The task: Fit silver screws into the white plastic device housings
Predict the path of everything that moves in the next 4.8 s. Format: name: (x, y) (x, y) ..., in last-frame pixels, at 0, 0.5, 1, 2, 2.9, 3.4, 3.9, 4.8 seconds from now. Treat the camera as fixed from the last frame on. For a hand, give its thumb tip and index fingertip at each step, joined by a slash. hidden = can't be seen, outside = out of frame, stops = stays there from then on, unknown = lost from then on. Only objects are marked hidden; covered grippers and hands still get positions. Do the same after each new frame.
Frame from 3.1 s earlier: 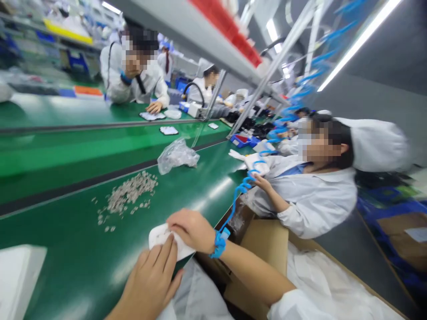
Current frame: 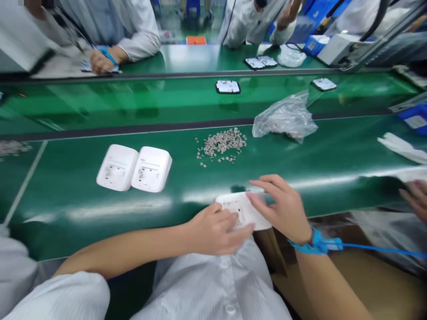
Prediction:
white plastic device housing: (242, 212) (190, 199) (177, 179) (141, 167) stops
white plastic device housing: hidden hidden (319, 171) (267, 182) (257, 193) (255, 193) (256, 191) (259, 191)
left hand: (240, 239)/(248, 224) (194, 242)/(198, 220) (186, 210)/(182, 187) (261, 216)/(260, 196) (267, 237)/(263, 205) (268, 238)/(264, 205) (267, 237)/(264, 206) (267, 230)/(262, 204)
right hand: (251, 190)/(248, 182) (261, 180)/(257, 182) (205, 161)/(203, 166) (285, 177)/(274, 175) (256, 180)/(260, 186) (262, 182)/(258, 185) (263, 191)/(251, 190) (262, 183)/(257, 180)

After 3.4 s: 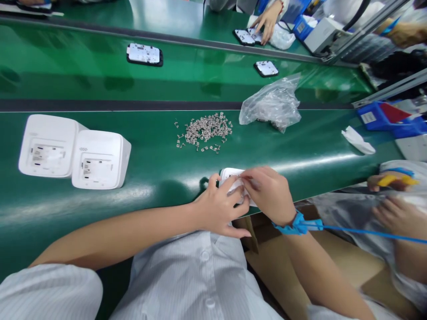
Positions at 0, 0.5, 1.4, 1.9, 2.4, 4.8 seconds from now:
left hand: (249, 234)/(246, 200) (248, 233)/(246, 200) (249, 226)/(245, 199) (248, 224)/(243, 200) (250, 225)/(244, 201) (210, 177)/(226, 165)
right hand: (246, 176)/(242, 179) (246, 186)/(235, 185) (246, 177)/(241, 174) (240, 176)/(240, 173) (238, 176)/(238, 175) (247, 164)/(257, 156)

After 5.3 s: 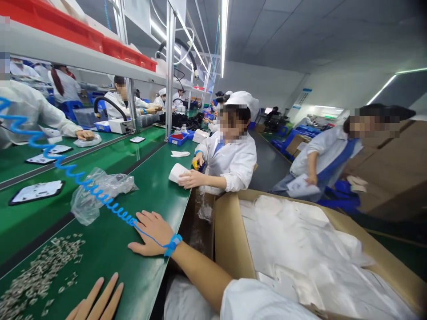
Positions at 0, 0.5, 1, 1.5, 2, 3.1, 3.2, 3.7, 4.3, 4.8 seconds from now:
white plastic device housing: (180, 174) (180, 174) (109, 254) outside outside outside outside outside outside outside
right hand: (130, 248)/(134, 224) (140, 230)/(144, 227) (131, 246)/(136, 220) (84, 262)/(81, 271) (93, 260)/(97, 261) (76, 315)/outside (78, 313)/(81, 318) outside outside outside

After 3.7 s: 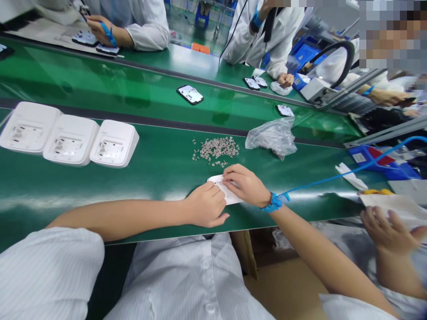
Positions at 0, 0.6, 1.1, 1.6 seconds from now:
right hand: (225, 180)/(223, 183) (224, 179)/(224, 183) (225, 179)/(224, 184) (232, 189)/(226, 190)

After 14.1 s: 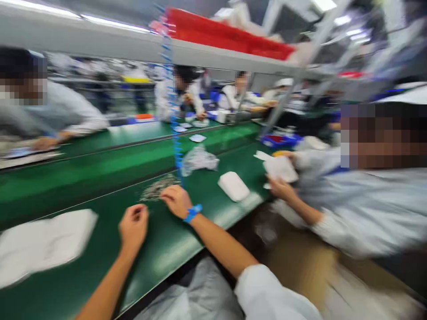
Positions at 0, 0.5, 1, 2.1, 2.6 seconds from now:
white plastic device housing: (234, 186) (240, 186) (205, 213) (193, 219) (192, 220)

